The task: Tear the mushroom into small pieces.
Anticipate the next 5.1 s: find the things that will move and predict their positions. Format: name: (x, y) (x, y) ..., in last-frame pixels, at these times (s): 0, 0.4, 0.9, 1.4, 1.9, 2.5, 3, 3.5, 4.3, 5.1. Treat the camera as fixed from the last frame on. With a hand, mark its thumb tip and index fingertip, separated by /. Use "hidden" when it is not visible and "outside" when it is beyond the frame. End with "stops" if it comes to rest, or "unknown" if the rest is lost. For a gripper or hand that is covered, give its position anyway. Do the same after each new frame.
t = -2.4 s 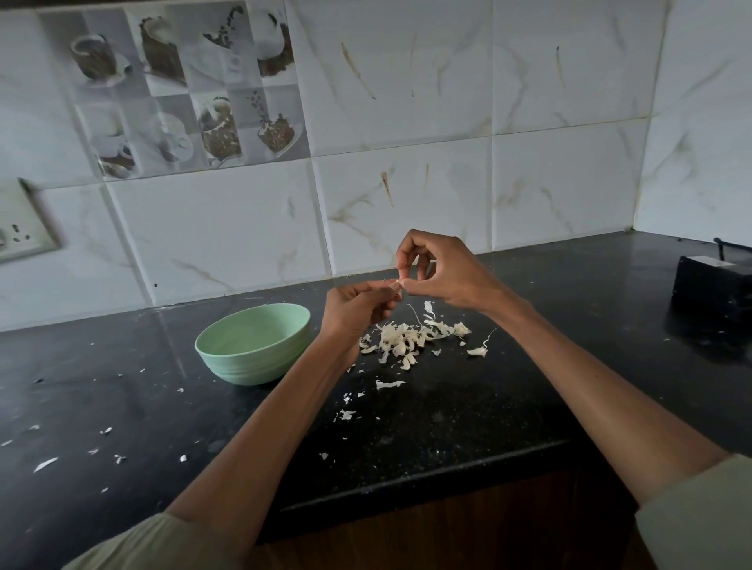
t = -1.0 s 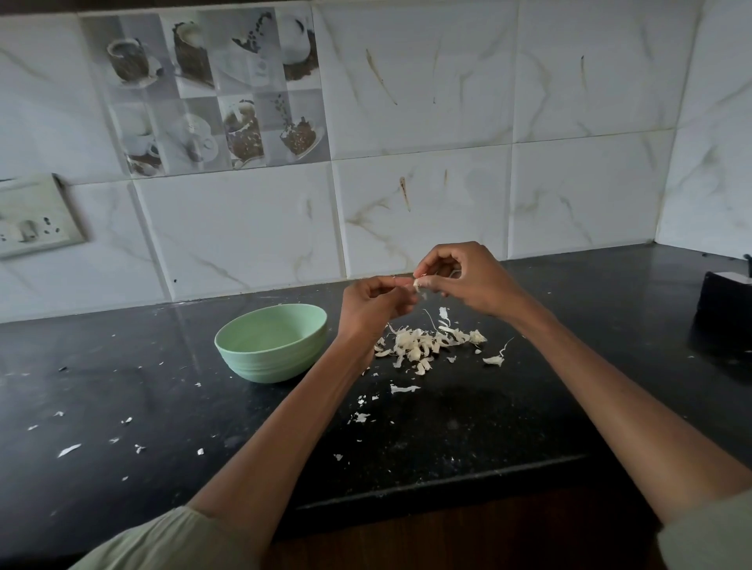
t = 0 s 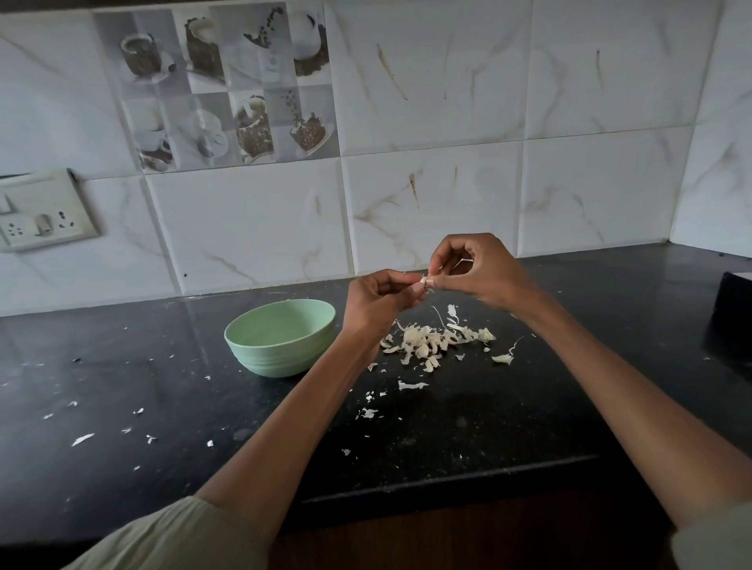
small pale garlic-like piece: (425, 281) (426, 283) (415, 276) (420, 282) (420, 278) (414, 281) (419, 284) (419, 276) (413, 269) (419, 276)
left hand: (420, 289)/(417, 285) (424, 291)/(417, 283) (417, 285)/(405, 265) (420, 289)/(418, 257) (419, 285)/(417, 257) (413, 284)/(403, 265) (424, 289)/(406, 261) (417, 282)/(406, 275) (409, 277)/(408, 273) (411, 265)/(421, 298)
right hand: (428, 286)/(437, 274) (437, 288)/(444, 279) (424, 276)/(430, 268) (425, 288)/(430, 270) (426, 282)/(435, 268) (421, 284)/(427, 276) (423, 285)/(426, 271) (424, 278)/(437, 265) (428, 271)/(427, 259) (421, 284)/(424, 280)

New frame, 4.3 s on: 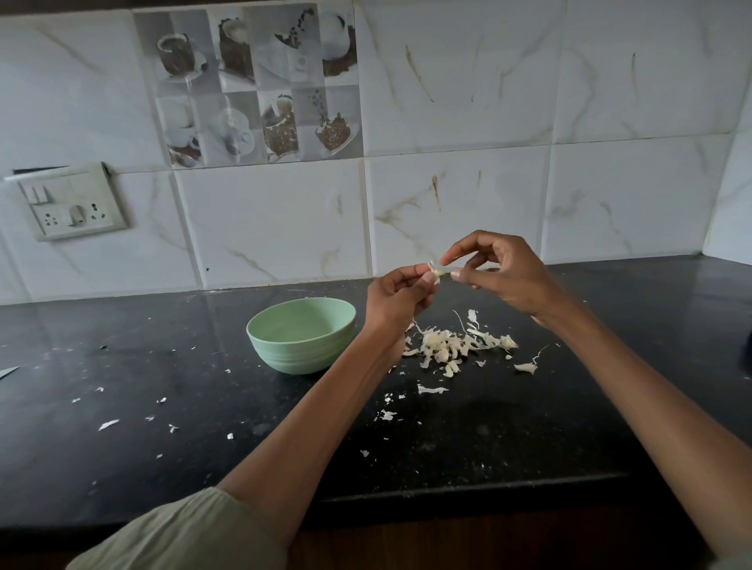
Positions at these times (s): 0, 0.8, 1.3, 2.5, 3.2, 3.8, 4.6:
small pale garlic-like piece: (436, 271) (442, 279) hidden (449, 268) (451, 268) (447, 277) (403, 266)
left hand: (432, 280)/(430, 276) (434, 267)/(443, 302) (431, 260)/(434, 299) (435, 275)/(447, 290) (445, 277)/(441, 302) (433, 272)/(441, 279) (409, 273)/(407, 264)
right hand: (452, 275)/(451, 262) (444, 287)/(447, 283) (445, 279)/(442, 282) (458, 271)/(449, 261) (460, 276)/(455, 263) (460, 282)/(455, 276) (457, 297)/(455, 294)

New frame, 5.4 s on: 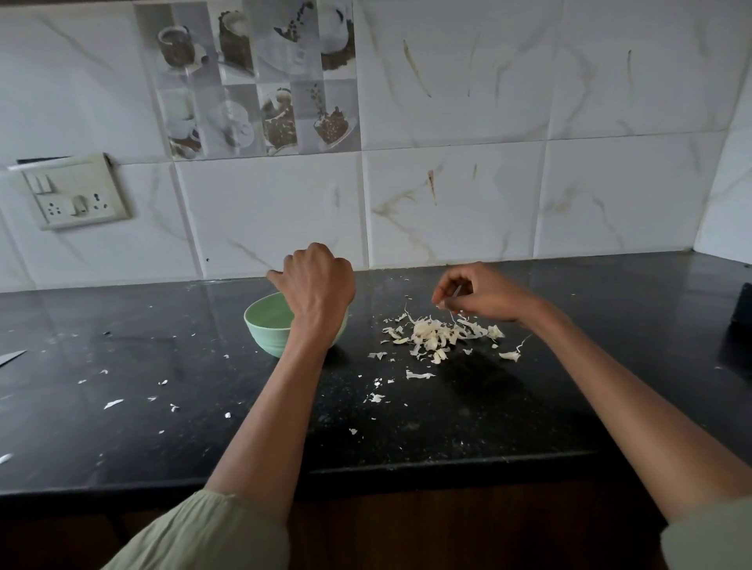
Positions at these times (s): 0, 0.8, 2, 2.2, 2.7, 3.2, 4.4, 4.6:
small off-white scrap: hidden hidden (432, 344) (426, 303) (432, 284) (429, 277) hidden hidden
left hand: (320, 280)/(326, 278) (413, 294)/(416, 302) (415, 298)/(423, 295) (427, 285)/(426, 301) (423, 281)/(426, 285) (432, 279)/(428, 282) (440, 293)/(438, 313) (443, 316)/(432, 309)
right hand: (438, 306)/(437, 301) (434, 334)/(428, 324) (433, 340)/(432, 335) (432, 305)/(435, 310) (438, 271)/(449, 294) (439, 279)/(434, 277) (471, 303)/(473, 303) (482, 322)/(482, 321)

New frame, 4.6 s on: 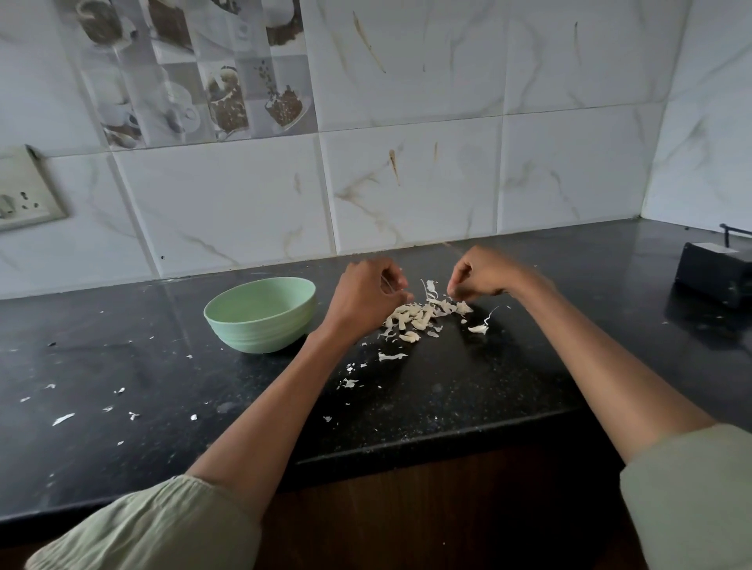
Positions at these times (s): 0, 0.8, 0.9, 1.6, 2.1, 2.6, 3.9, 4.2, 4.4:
left hand: (412, 296)/(401, 290) (399, 282)/(405, 283) (397, 281)/(405, 282) (401, 281)/(407, 281) (398, 258)/(390, 256) (397, 249)/(389, 249) (381, 260)/(386, 262) stops
right hand: (451, 299)/(450, 299) (444, 299)/(443, 297) (444, 292)/(444, 289) (448, 298)/(450, 295) (406, 253)/(396, 245) (398, 247)/(393, 255) (388, 254)/(387, 238) (390, 261)/(396, 249) (391, 261)/(398, 251)

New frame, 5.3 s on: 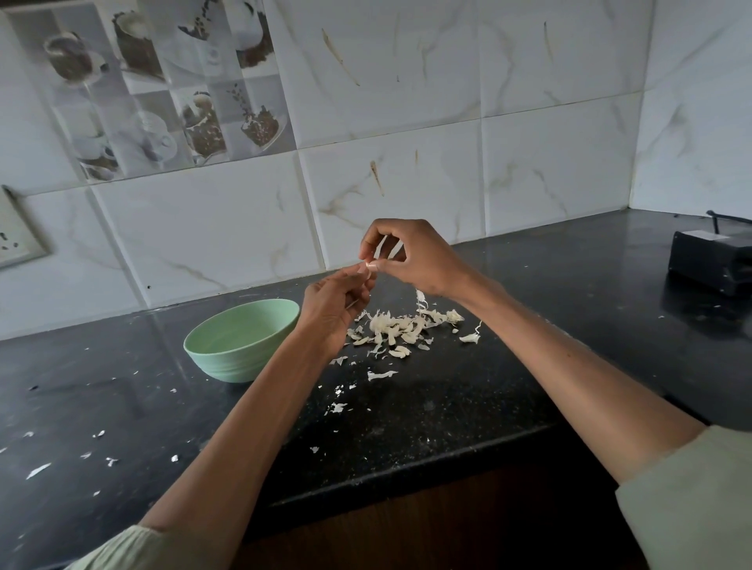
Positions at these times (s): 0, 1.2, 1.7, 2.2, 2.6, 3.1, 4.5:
left hand: (367, 273)/(372, 274) (374, 280)/(380, 280) (365, 270)/(367, 270) (355, 272)/(359, 271) (364, 275)/(371, 272) (364, 272)/(372, 268) (372, 283)/(379, 247)
right hand: (370, 267)/(368, 257) (389, 271)/(383, 264) (391, 267)/(379, 264) (382, 271)/(371, 267) (382, 266)/(374, 250) stops

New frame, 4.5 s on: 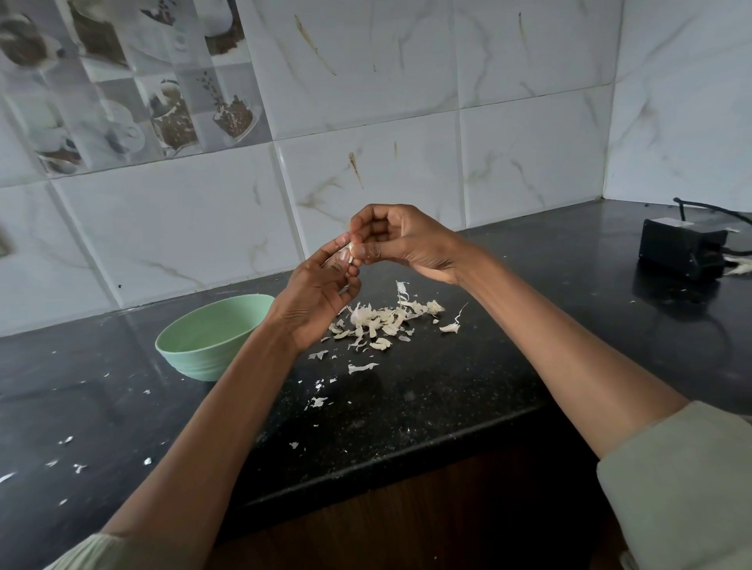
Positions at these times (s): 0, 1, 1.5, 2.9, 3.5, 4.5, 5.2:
left hand: (351, 275)/(358, 239) (360, 273)/(367, 244) (356, 259)/(351, 244) (339, 260)/(340, 265) (330, 262)/(347, 278) (335, 263)/(349, 269) (351, 244)/(347, 255)
right hand: (357, 258)/(352, 238) (363, 261)/(372, 244) (359, 250)/(376, 238) (345, 252)/(364, 270) (343, 258)/(361, 273) (359, 249)/(361, 263) (353, 259)/(356, 259)

